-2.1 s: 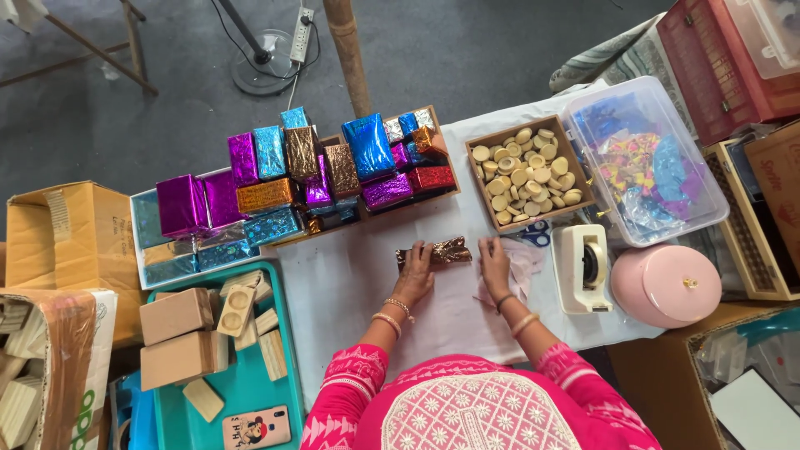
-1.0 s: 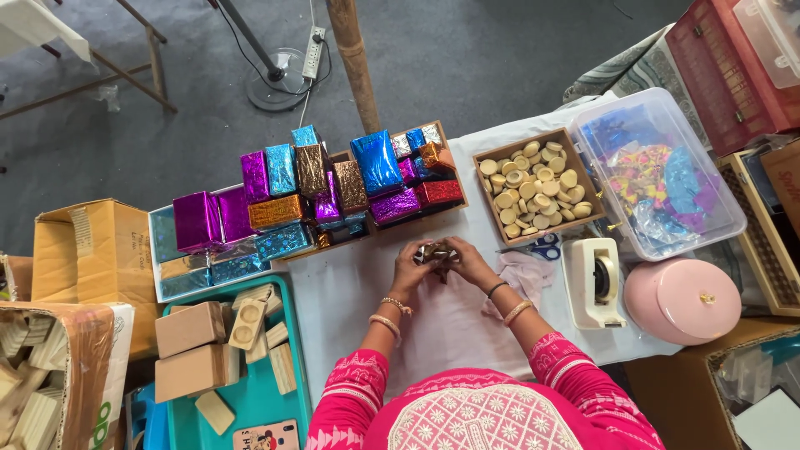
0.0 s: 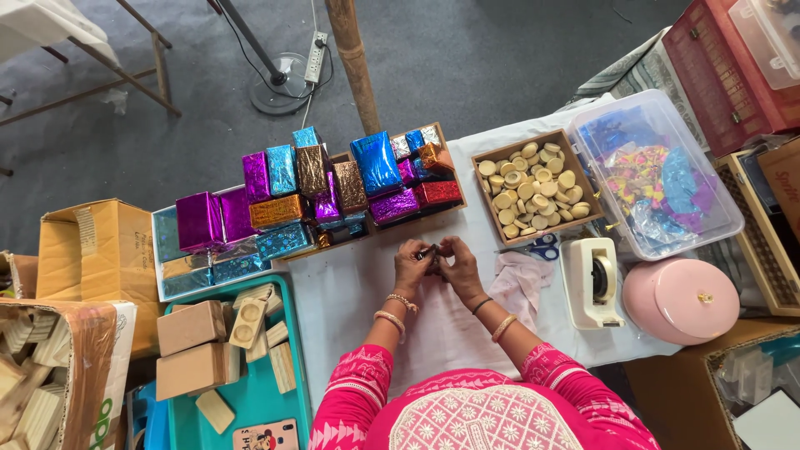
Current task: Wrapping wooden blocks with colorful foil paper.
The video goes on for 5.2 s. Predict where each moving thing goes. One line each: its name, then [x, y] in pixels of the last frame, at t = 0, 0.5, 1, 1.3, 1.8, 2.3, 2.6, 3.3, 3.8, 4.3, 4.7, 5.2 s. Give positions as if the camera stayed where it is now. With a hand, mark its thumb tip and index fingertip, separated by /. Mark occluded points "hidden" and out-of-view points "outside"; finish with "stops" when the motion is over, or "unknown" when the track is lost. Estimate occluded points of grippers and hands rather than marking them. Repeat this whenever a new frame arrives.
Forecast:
left hand: [432, 250]/[429, 248] [430, 252]/[430, 247] [429, 262]/[418, 258] [423, 258]/[418, 256] [431, 262]/[429, 257] [430, 272]/[431, 255] [431, 274]/[431, 255] [428, 274]/[431, 258] [424, 280]/[430, 262] [423, 270]/[434, 252] [419, 268]/[431, 254] [413, 268]/[424, 251]
right hand: [440, 257]/[443, 241] [436, 258]/[440, 245] [436, 255]/[439, 241] [436, 256]/[435, 241] [435, 257]/[431, 239] [439, 247]/[430, 235] [431, 244]/[427, 240] [433, 255]/[431, 250] [443, 269]/[430, 254] [442, 274]/[432, 261] [495, 289]/[493, 272] [613, 311]/[613, 306]

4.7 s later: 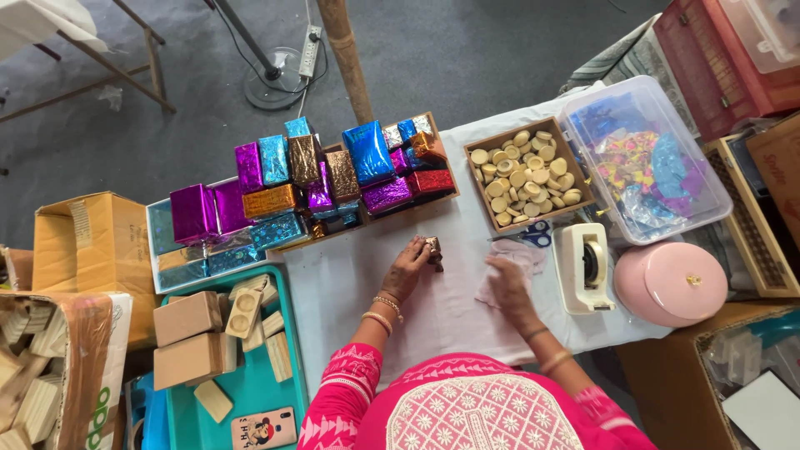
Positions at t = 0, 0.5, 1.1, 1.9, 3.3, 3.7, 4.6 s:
right hand: [492, 278]/[490, 260] [609, 298]/[609, 294] [594, 291]/[598, 292] [590, 306]/[599, 305] [424, 238]/[428, 239] [422, 241]/[426, 237] [429, 247]/[432, 233]

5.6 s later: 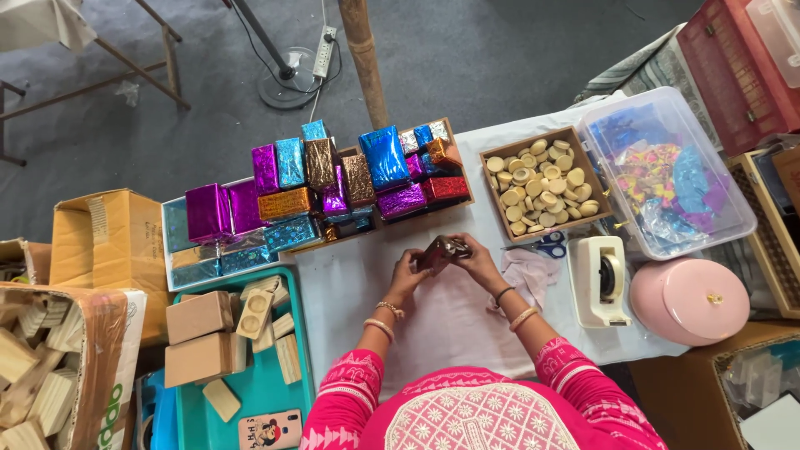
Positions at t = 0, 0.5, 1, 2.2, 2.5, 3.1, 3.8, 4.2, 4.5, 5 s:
left hand: [432, 269]/[423, 249] [426, 264]/[430, 242] [430, 262]/[430, 243] [435, 248]/[432, 239] [436, 246]/[433, 241] [427, 248]/[423, 239] [429, 251]/[425, 248] [437, 262]/[434, 247] stops
right hand: [447, 258]/[449, 237] [441, 251]/[439, 241] [442, 241]/[437, 236] [440, 257]/[448, 233] [443, 249]/[447, 234] [437, 254]/[437, 238] [436, 254]/[434, 237] [438, 253]/[435, 235] [443, 243]/[437, 230] [435, 248]/[433, 243]

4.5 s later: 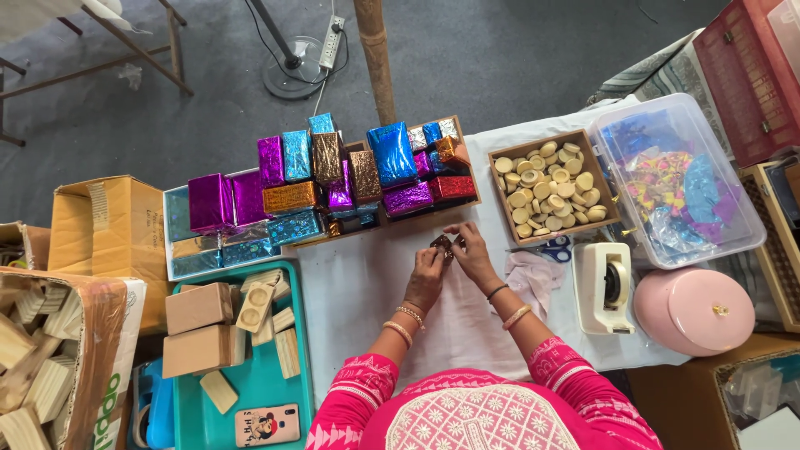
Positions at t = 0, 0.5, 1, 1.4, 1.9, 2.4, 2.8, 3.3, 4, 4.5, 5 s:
left hand: [443, 264]/[442, 246] [445, 264]/[443, 249] [437, 269]/[441, 251] [434, 257]/[439, 240] [429, 260]/[440, 244] [429, 261]/[441, 243] [432, 260]/[440, 244] [443, 256]/[434, 232] [438, 252]/[423, 234] [438, 243]/[435, 228] [432, 241]/[424, 232]
right hand: [451, 242]/[446, 229] [444, 246]/[442, 241] [450, 257]/[440, 244] [455, 257]/[441, 245] [452, 257]/[444, 248] [536, 270]/[539, 260] [625, 306]/[634, 300] [475, 264]/[474, 254] [446, 248]/[449, 242] [447, 246]/[448, 240] [443, 249]/[444, 237]

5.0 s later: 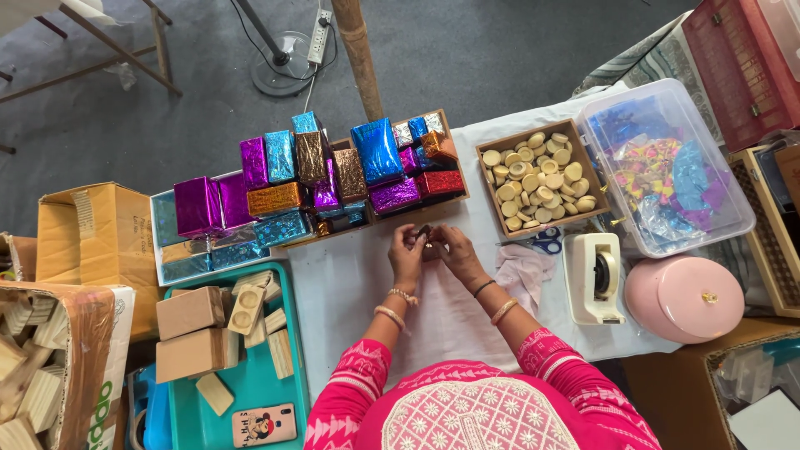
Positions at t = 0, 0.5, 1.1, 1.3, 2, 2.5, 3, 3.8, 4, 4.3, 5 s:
left hand: [424, 236]/[415, 227] [423, 243]/[419, 240] [432, 254]/[431, 243] [434, 259]/[433, 244] [432, 261]/[431, 245] [431, 262]/[432, 246] [424, 259]/[427, 239] [421, 258]/[430, 247] [420, 257]/[429, 246] [416, 254]/[427, 238] [418, 248]/[431, 236]
right hand: [434, 244]/[434, 233] [434, 244]/[431, 229] [435, 245]/[434, 227] [436, 247]/[438, 229] [432, 238]/[430, 234] [438, 253]/[430, 241] [445, 255]/[433, 246] [468, 266]/[465, 256] [546, 280]/[549, 268] [621, 309]/[635, 302] [608, 303]/[612, 302]

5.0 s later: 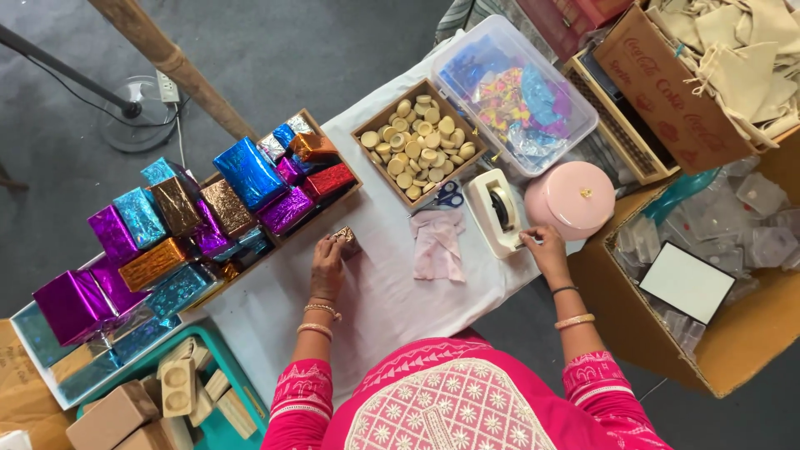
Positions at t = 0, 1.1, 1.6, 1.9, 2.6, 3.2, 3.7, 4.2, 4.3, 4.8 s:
wooden block wrapped in bronze foil: [348, 241] [345, 242] [345, 243] [345, 243] [344, 246] [343, 248] [349, 245] [347, 250] [347, 251] [355, 262]
left hand: [336, 253]/[343, 237] [335, 254]/[342, 237] [335, 260]/[340, 239] [337, 260]/[342, 243] [342, 261]/[345, 247] [343, 261]/[344, 247] [346, 264]/[343, 243] [344, 262]/[335, 243] [346, 262]/[333, 242] [358, 270]/[348, 256]
right hand: [521, 235]/[525, 232] [525, 249]/[531, 246] [526, 250]/[529, 251] [516, 267]/[520, 263] [353, 244]/[358, 240] [342, 243]/[343, 234] [353, 244]/[349, 233] [356, 241]/[353, 233] [359, 242]/[354, 235] [368, 245]/[366, 250]

